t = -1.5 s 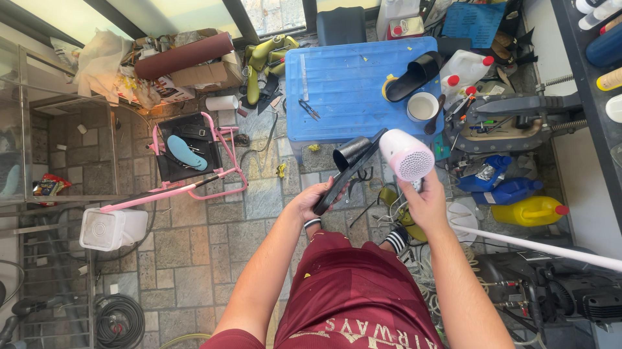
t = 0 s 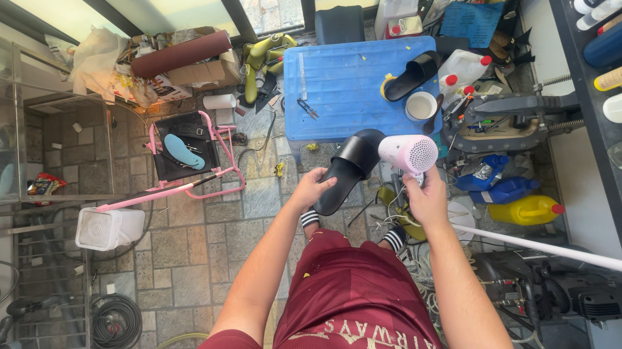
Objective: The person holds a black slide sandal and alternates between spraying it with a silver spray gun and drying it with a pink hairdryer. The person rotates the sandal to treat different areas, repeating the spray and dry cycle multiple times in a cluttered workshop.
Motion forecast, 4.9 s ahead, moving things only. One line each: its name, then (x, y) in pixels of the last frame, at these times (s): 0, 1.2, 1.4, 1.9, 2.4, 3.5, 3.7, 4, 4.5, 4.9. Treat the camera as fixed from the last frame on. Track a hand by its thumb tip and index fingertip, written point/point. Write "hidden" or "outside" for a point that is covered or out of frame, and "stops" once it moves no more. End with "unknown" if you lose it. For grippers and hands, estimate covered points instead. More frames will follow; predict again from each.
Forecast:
black slide sandal: (349, 171) (342, 166) (340, 164) (343, 155) (343, 153) (360, 180) (365, 178) (362, 176) (359, 166) (369, 161)
pink hairdryer: (409, 156) (404, 163) (392, 162) (379, 162) (381, 165) (423, 170) (427, 171) (428, 168) (411, 166) (404, 171)
left hand: (337, 179)/(336, 174) (325, 179)/(323, 168) (326, 178)/(320, 167) (326, 173)/(320, 162) (321, 171)/(319, 158) (346, 196)/(345, 186) (348, 194)/(346, 184) (345, 189)/(343, 180) (345, 183)/(339, 170) (348, 181)/(347, 168)
right hand: (409, 177)/(410, 165) (406, 184)/(408, 167) (392, 183)/(396, 165) (378, 182)/(383, 167) (380, 188)/(386, 171) (428, 202)/(429, 177) (429, 202)/(428, 179) (427, 198)/(429, 176) (409, 197)/(414, 175) (407, 199)/(411, 183)

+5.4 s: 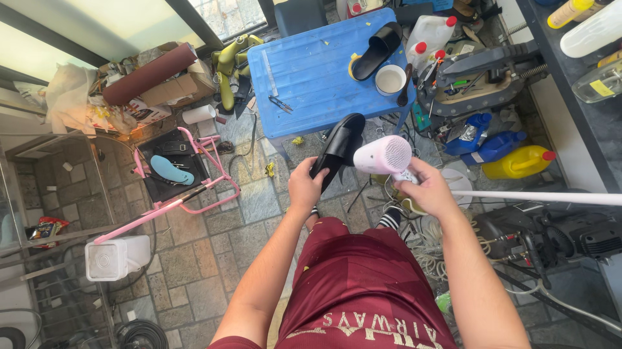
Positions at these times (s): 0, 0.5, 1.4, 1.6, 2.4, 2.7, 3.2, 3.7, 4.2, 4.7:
black slide sandal: (339, 149) (345, 157) (362, 157) (362, 157) (370, 164) (377, 165) (387, 147) (367, 125) (302, 110) (268, 101)
pink hairdryer: (384, 158) (405, 141) (616, 120) outside outside outside outside outside hidden hidden
silver spray gun: hidden hidden hidden hidden hidden outside (601, 300) (519, 240) (434, 177) (316, 127)
left hand: (326, 169)/(317, 159) (331, 170)/(331, 164) (344, 167)/(353, 173) (343, 170)/(352, 175) (360, 174)/(360, 169) (366, 177)/(367, 170) (371, 168)/(363, 148) (342, 152)/(338, 135) (271, 137)/(275, 118) (243, 132)/(244, 115)
right hand: (395, 183)/(395, 161) (410, 172)/(409, 154) (580, 143)/(592, 143) (615, 127)/outside (539, 174)/(544, 170) (573, 268)/(579, 282) outside (601, 275)/outside (407, 188)/(404, 185) (311, 142)/(318, 147)

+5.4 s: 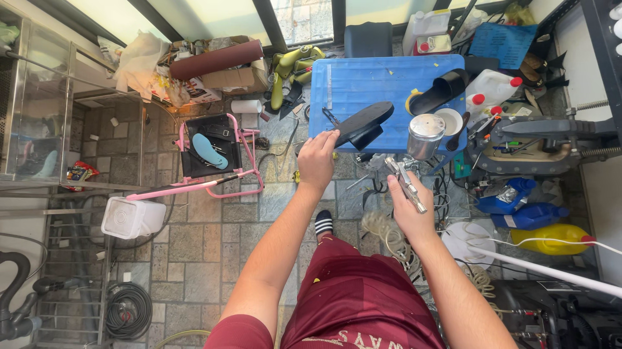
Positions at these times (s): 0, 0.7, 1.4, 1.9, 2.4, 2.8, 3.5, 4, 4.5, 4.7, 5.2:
silver spray gun: (410, 167) (411, 170) (409, 170) (412, 169) (413, 171) (401, 177) (417, 174) (404, 179) (411, 177) (421, 176) (409, 179)
right hand: (390, 177)/(393, 186) (390, 179)/(389, 189) (391, 181)/(394, 189) (392, 179)/(390, 183) (395, 180)/(399, 189) (386, 187)/(389, 195) (396, 182)/(397, 187) (389, 190)/(390, 192) (394, 188)/(393, 188) (400, 186)/(400, 187) (392, 191)/(394, 195)

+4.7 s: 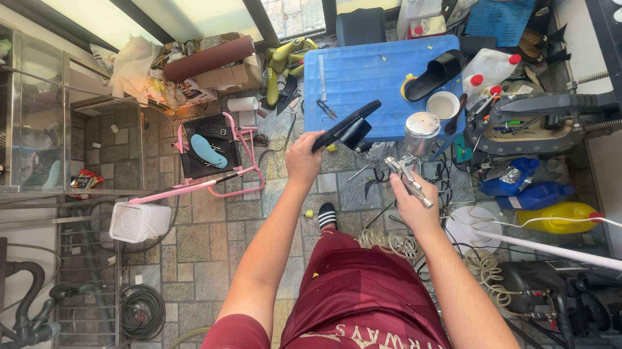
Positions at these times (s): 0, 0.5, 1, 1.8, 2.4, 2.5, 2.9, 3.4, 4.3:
black slide sandal: (347, 127) (347, 128) (346, 129) (347, 134) (346, 137) (347, 138) (348, 141) (350, 144) (346, 148)
silver spray gun: (411, 166) (399, 170) (400, 170) (401, 173) (404, 173) (410, 171) (412, 170) (411, 168) (405, 175)
left hand: (324, 147)/(323, 133) (323, 147)/(323, 133) (323, 149)/(323, 133) (322, 152)/(321, 135) (323, 156)/(321, 139) (322, 156)/(321, 139) (323, 158)/(322, 140) stops
right hand: (392, 177)/(393, 178) (384, 183)/(387, 187) (385, 181)/(386, 182) (388, 186)/(389, 186) (389, 185)/(389, 181) (392, 182)/(393, 183) (394, 181)/(397, 182) (392, 179)/(396, 192) (389, 188)/(390, 187)

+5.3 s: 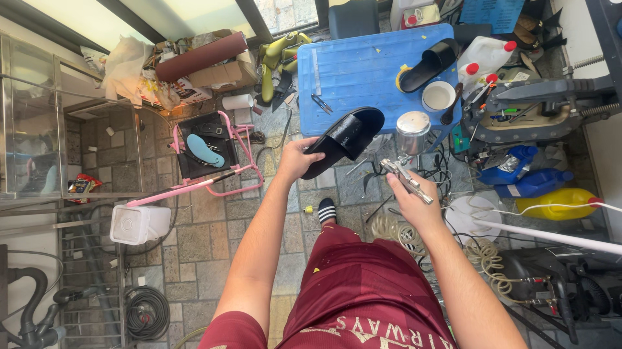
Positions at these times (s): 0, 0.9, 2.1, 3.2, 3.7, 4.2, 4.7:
silver spray gun: (406, 166) (411, 164) (402, 167) (400, 168) (407, 166) (418, 162) (403, 169)
right hand: (390, 177)/(391, 179) (393, 175)/(394, 183) (384, 179)/(390, 196) (383, 183)/(385, 191) (388, 180)/(391, 191) (399, 172)/(402, 180) (385, 185)/(387, 193)

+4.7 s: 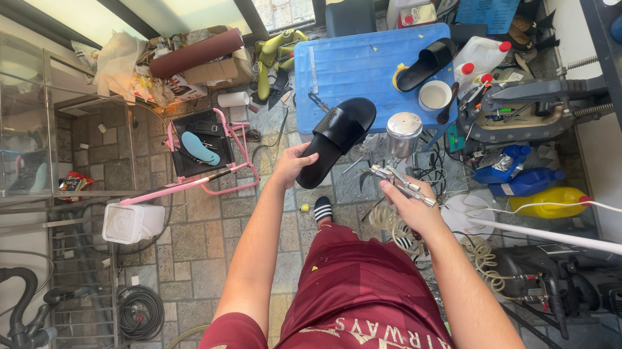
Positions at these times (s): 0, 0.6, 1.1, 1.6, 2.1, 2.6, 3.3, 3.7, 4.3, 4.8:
black slide sandal: (336, 142) (335, 141) (336, 143) (334, 140) (334, 142) (334, 143) (334, 141) (337, 151) (340, 148) (357, 151)
silver spray gun: (402, 168) (414, 164) (407, 166) (400, 170) (410, 164) (395, 171) (394, 172) (405, 165) (390, 175) (506, 203)
left hand: (317, 156)/(318, 143) (316, 156)/(319, 144) (317, 157)/(321, 147) (316, 155)/(322, 149) (315, 156)/(322, 150) (316, 156)/(322, 150) (317, 156)/(323, 150) (319, 163)/(326, 160) (321, 159)/(328, 160) (337, 163)/(343, 164)
right hand: (384, 183)/(385, 191) (393, 176)/(394, 183) (389, 179)/(391, 182) (382, 186)/(381, 180) (389, 177)/(391, 181) (378, 187)/(380, 195) (378, 184)/(382, 186) (386, 178)/(388, 180) (377, 188)/(378, 186) (476, 203)/(473, 197)

